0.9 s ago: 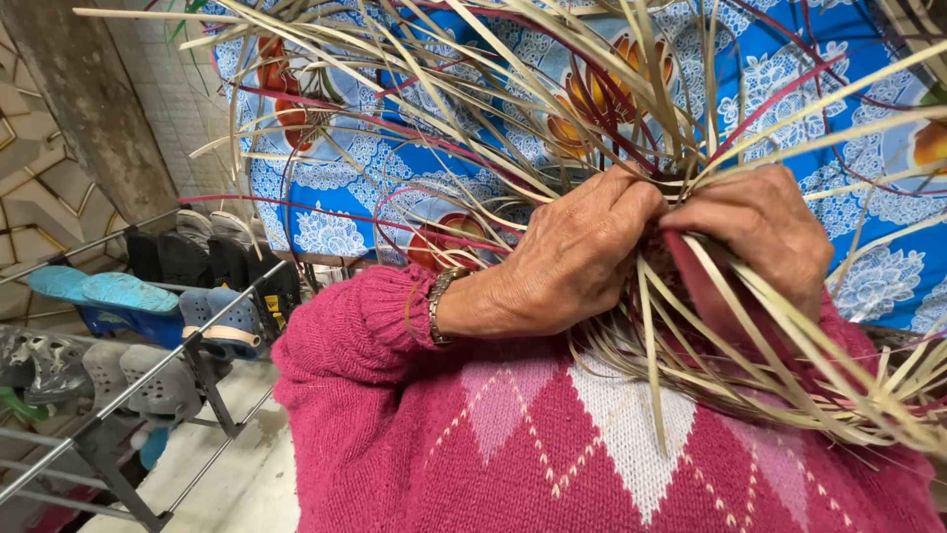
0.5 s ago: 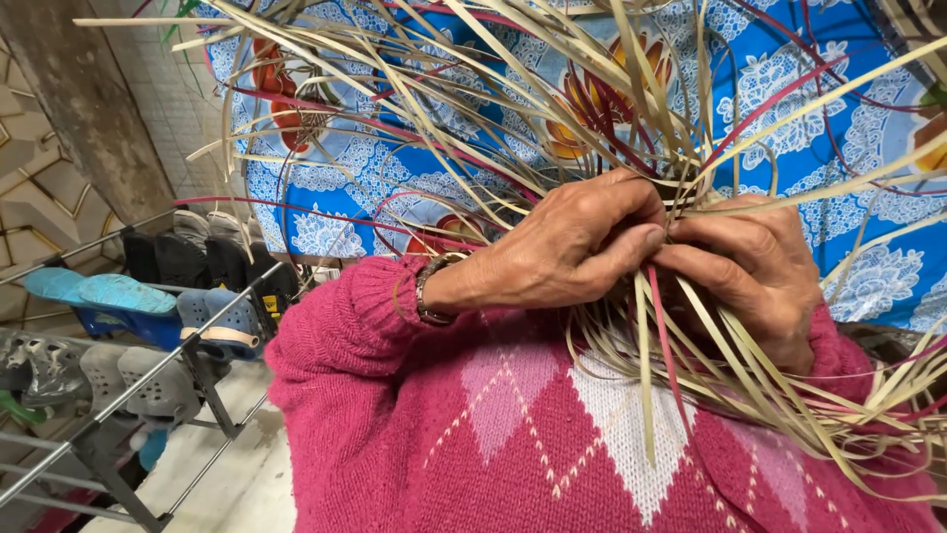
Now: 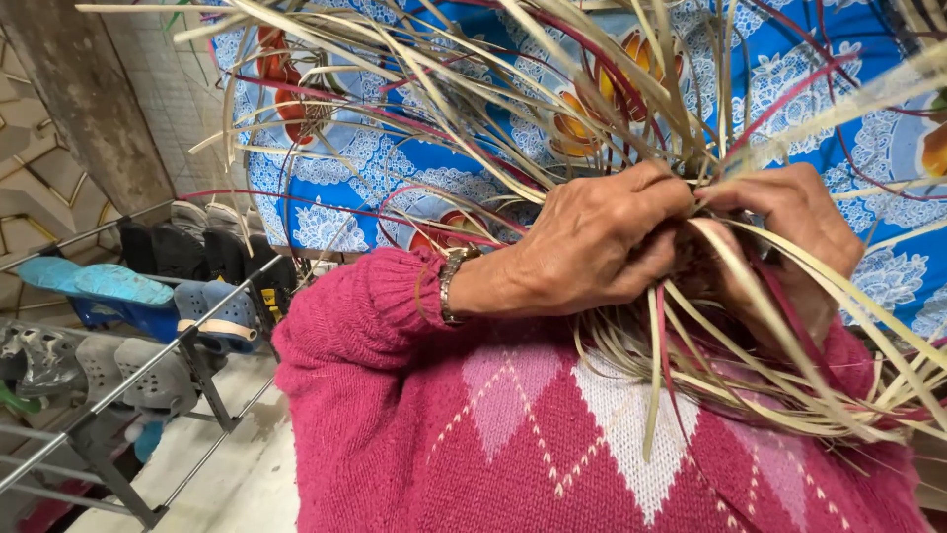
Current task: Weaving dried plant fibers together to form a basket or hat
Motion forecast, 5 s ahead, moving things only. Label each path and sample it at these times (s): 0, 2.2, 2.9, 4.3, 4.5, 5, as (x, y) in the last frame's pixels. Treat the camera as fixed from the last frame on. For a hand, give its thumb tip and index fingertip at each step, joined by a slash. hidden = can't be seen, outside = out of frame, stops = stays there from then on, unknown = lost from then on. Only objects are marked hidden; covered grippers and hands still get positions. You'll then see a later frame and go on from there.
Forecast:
partly woven straw basket with loose strands: (695, 225) (701, 282) (707, 308) (738, 301) (746, 288) (736, 269)
left hand: (673, 237)/(680, 216) (677, 280)/(686, 282) (683, 315)/(676, 306) (711, 306)/(747, 292) (717, 312)/(740, 282) (723, 297)/(735, 275)
right hand: (699, 216)/(713, 198) (724, 335)/(709, 286) (754, 329)/(724, 285) (736, 378)/(746, 336) (740, 354)/(750, 319) (750, 296)/(726, 274)

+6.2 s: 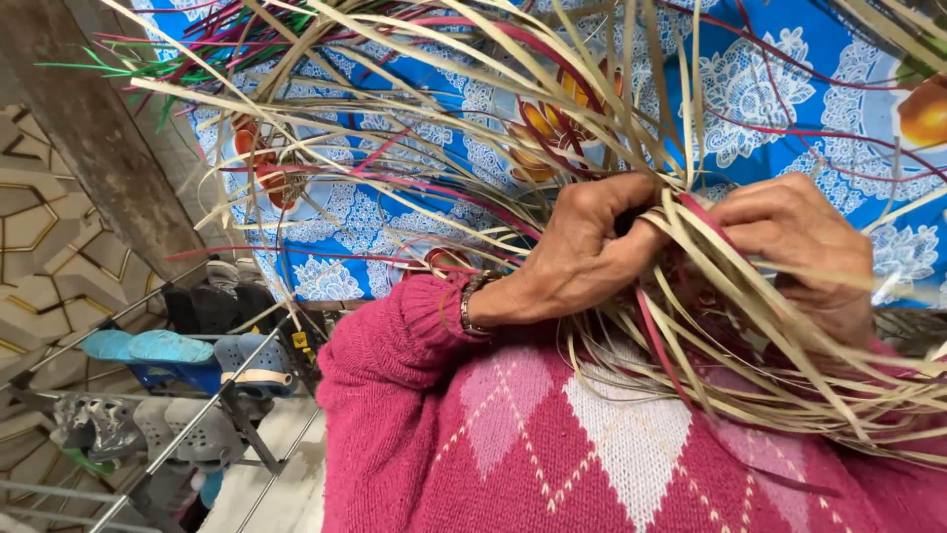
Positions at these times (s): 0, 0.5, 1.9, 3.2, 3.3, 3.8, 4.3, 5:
left hand: (665, 213)/(666, 232) (669, 224)/(672, 231) (687, 233)/(687, 237) (653, 217)/(631, 207) (657, 217)/(644, 213) (654, 229)/(643, 227) (651, 241)/(651, 243) (657, 234)/(638, 252)
right hand: (722, 287)/(706, 242) (833, 272)/(764, 243) (893, 281)/(900, 295) (690, 320)/(709, 211) (683, 306)/(711, 212) (663, 241)/(671, 189) (661, 247)/(667, 184) (702, 305)/(684, 261)

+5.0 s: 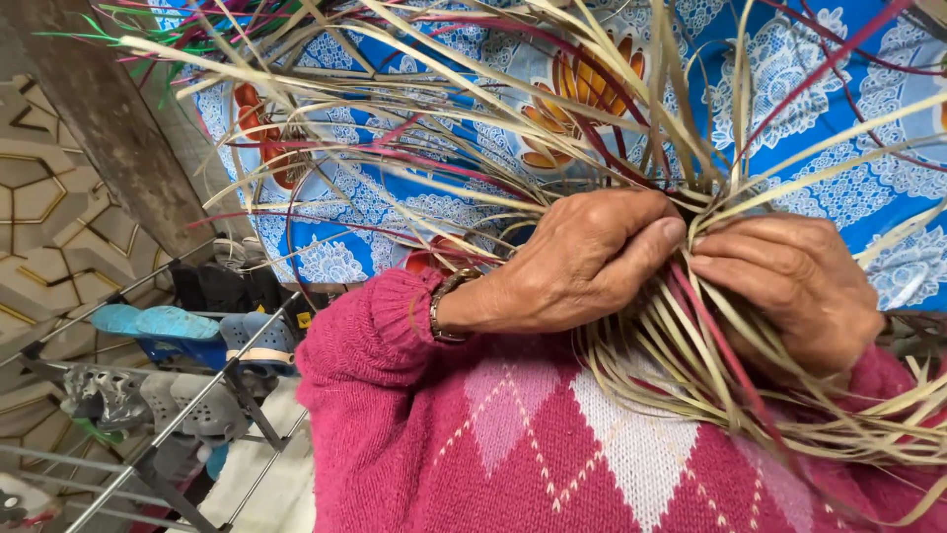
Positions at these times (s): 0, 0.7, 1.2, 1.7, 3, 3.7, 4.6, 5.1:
partly woven straw basket with loose strands: (695, 237) (720, 239) (728, 232) (726, 234) (736, 238) (755, 243) (764, 238) (773, 246)
left hand: (674, 232)/(653, 250) (707, 256)/(694, 257) (698, 240)/(707, 235) (705, 227)/(708, 226) (718, 223)/(724, 229) (732, 249)/(736, 245) (763, 231)/(737, 253) (749, 259)/(763, 252)
right hand: (716, 306)/(700, 260) (723, 226)/(723, 221) (731, 217)/(732, 199) (726, 267)/(719, 260) (736, 277)/(735, 243) (775, 218)/(778, 198) (764, 277)/(763, 248) (790, 222)/(787, 214)

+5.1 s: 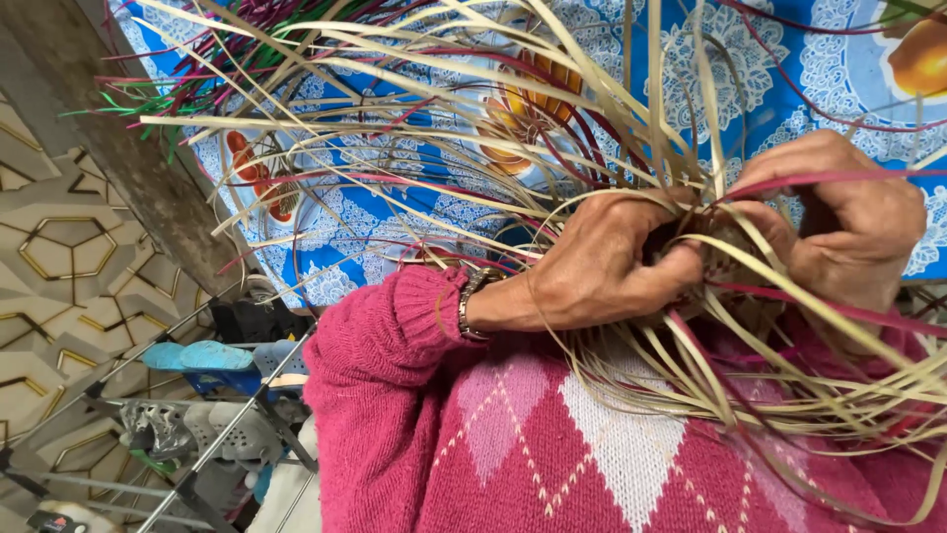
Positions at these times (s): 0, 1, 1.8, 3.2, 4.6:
partly woven straw basket with loose strands: (716, 234) (775, 194) (735, 214) (688, 222) (677, 210)
left hand: (686, 249)/(706, 241) (781, 203)/(796, 180) (710, 202)/(721, 198) (672, 229)/(661, 211) (670, 227)/(672, 233)
right hand: (731, 209)/(733, 201) (767, 304)/(745, 252) (803, 240)/(787, 221) (688, 242)/(698, 195) (664, 291)/(724, 205)

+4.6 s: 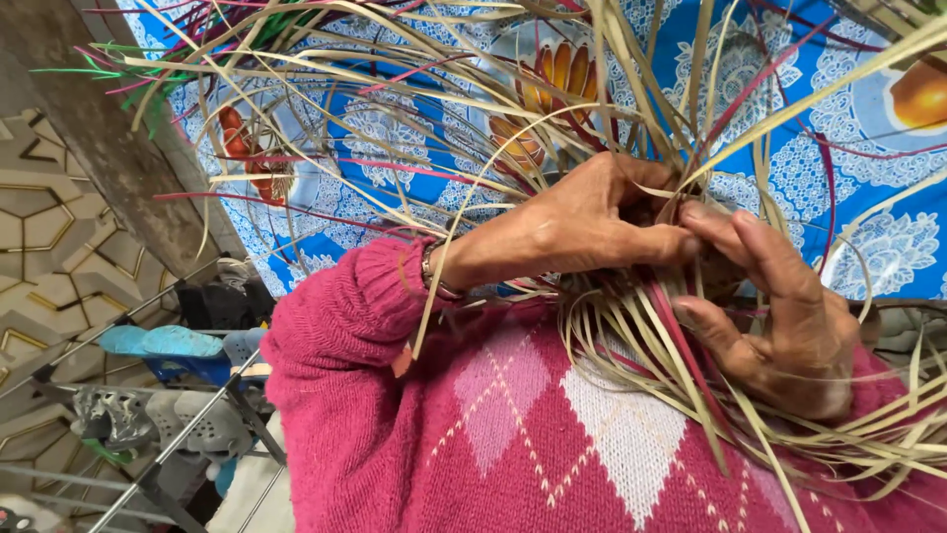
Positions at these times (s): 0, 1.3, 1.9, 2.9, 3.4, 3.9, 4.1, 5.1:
partly woven straw basket with loose strands: (698, 225) (683, 242) (685, 254) (642, 264) (572, 117) (685, 95) (671, 114) (722, 88)
left hand: (695, 242)/(690, 247) (619, 228)/(623, 246) (650, 245)/(631, 262) (528, 185)/(508, 193) (560, 141)/(550, 126) (640, 143)/(668, 116) (615, 167)/(601, 187) (661, 113)/(679, 77)
right hand: (676, 303)/(746, 223) (710, 299)/(729, 242) (751, 315)/(714, 293) (644, 252)/(597, 237) unknown

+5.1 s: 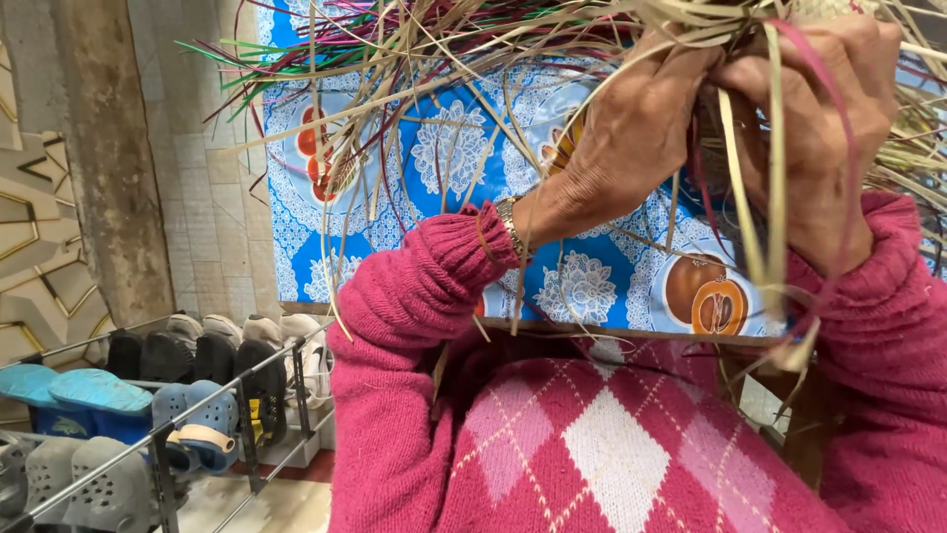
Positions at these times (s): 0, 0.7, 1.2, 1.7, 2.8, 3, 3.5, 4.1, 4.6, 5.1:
partly woven straw basket with loose strands: (769, 27) (800, 34) (807, 31) (801, 37) (800, 39) (813, 40) (808, 39) (824, 45) (833, 44) (835, 38)
left hand: (710, 79)/(731, 39) (727, 83)/(750, 50) (717, 112)/(770, 77) (733, 101)/(760, 61) (736, 107)/(762, 53) (744, 107)/(764, 54) (740, 106)/(769, 54) (749, 116)/(771, 88) (764, 112)/(795, 92) (763, 99)/(787, 77)
right hand: (701, 71)/(726, 58) (739, 94)/(774, 102) (779, 85)/(797, 94) (771, 101)/(787, 68) (786, 112)/(824, 105) (782, 95)/(824, 103) (775, 97)/(802, 104) (845, 150)/(815, 109) (836, 139)/(802, 100) (834, 89)/(858, 59)

